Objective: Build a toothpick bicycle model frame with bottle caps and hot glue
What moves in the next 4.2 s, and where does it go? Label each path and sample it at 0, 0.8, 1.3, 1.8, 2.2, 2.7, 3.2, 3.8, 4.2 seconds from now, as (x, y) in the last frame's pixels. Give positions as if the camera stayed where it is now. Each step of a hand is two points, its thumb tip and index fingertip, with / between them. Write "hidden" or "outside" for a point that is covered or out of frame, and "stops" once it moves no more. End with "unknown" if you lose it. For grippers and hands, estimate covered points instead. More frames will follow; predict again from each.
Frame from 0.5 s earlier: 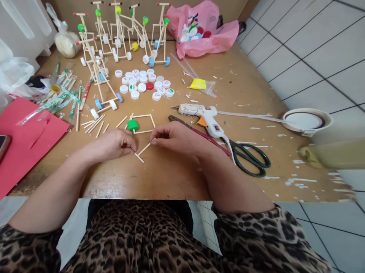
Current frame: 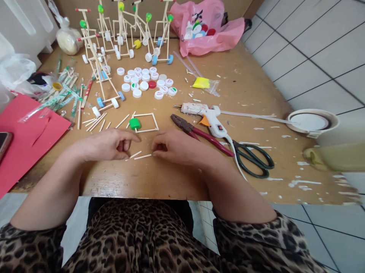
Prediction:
stick frame with green cap: (145, 123) (145, 123) (145, 123) (145, 123) (144, 120) (147, 105) stops
thin wooden stick: (143, 156) (140, 151) (139, 144) (141, 141) (145, 140) (145, 140) (143, 137) (138, 136) (143, 135)
short wooden stick: (135, 155) (131, 150) (130, 146) (131, 141) (132, 140) (132, 135) stops
left hand: (127, 156)/(140, 145) (124, 153)/(138, 149) (129, 149)/(132, 145) (128, 147)/(130, 139) (131, 148)/(131, 138) (131, 143)/(132, 131) (131, 143)/(134, 132) (135, 142)/(135, 130) (135, 145)/(135, 128)
right hand: (156, 150)/(154, 156) (148, 149)/(148, 154) (144, 143)/(144, 146) (144, 140)/(144, 144) (147, 127)/(146, 129) (147, 121)/(146, 122) (147, 135)/(148, 138) (140, 134)/(141, 137) (142, 134)/(142, 135)

